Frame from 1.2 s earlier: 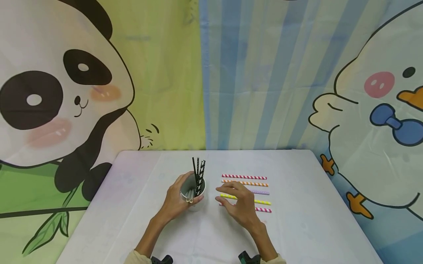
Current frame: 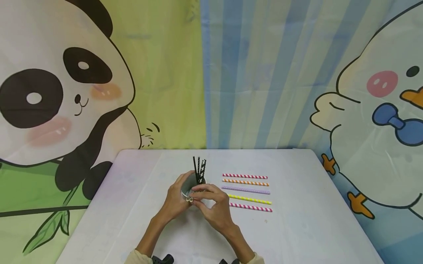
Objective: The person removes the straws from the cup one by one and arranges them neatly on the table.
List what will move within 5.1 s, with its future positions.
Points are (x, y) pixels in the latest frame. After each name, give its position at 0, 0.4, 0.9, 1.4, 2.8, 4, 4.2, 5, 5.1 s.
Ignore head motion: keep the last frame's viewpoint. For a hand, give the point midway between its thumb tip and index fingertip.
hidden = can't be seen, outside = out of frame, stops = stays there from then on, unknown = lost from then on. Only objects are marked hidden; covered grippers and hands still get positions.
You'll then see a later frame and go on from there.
black and white striped straw: (191, 197) (195, 194) (196, 191) (198, 189) (218, 183) (240, 191) (241, 193) (241, 202) (242, 203)
right hand: (188, 199) (193, 193) (195, 190) (197, 187) (227, 175) (241, 184) (239, 188) (229, 197) (229, 199)

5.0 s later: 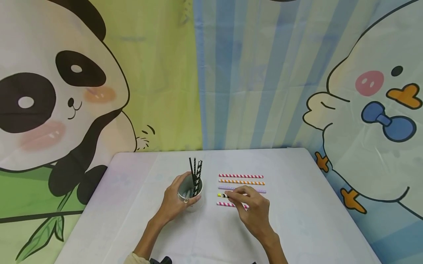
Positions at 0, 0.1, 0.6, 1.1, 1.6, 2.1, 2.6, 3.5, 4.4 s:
black and white striped straw: (238, 202) (239, 202) (244, 206) (245, 209) (245, 212) stops
right hand: (226, 197) (225, 198) (224, 205) (224, 210) (223, 212) (222, 213) stops

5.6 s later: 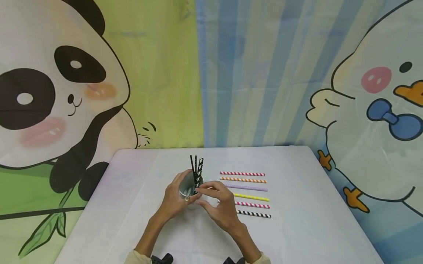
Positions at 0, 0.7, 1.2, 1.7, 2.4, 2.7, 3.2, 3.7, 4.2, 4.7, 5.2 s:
black and white striped straw: (188, 196) (187, 196) (186, 195) (185, 192) (194, 186) (199, 183) (208, 182) (218, 183) (225, 186) (231, 192) (236, 199)
right hand: (194, 196) (184, 198) (183, 195) (183, 193) (193, 183) (198, 180) (210, 176) (221, 176) (226, 179) (228, 184) (224, 192)

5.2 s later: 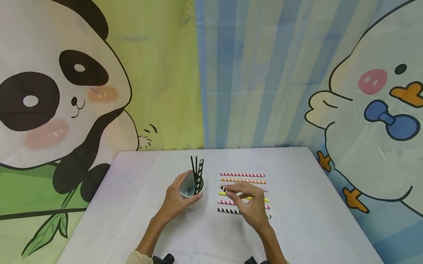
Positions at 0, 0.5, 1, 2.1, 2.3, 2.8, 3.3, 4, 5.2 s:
black and white striped straw: (236, 199) (238, 207) (241, 211) (245, 218) (245, 219) stops
right hand: (224, 192) (220, 202) (222, 208) (224, 217) stops

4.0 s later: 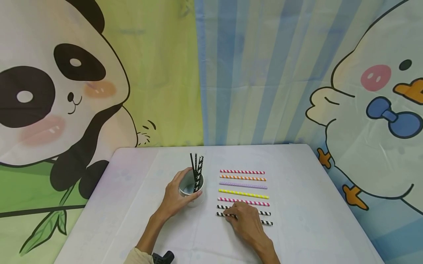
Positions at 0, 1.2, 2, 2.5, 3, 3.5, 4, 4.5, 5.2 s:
right hand: (223, 218) (223, 217) (219, 199) (215, 183) (205, 173) (202, 169) (199, 168) (201, 166) (207, 161)

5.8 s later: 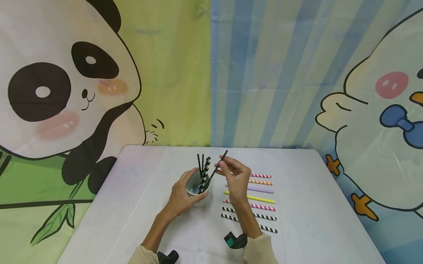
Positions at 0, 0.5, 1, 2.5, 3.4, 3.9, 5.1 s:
thin black patterned straw: (216, 169) (223, 167) (231, 165) (285, 166) (292, 170) (293, 174) (298, 179)
right hand: (218, 160) (228, 156) (237, 154) (291, 158) (285, 165) (284, 171) (284, 177)

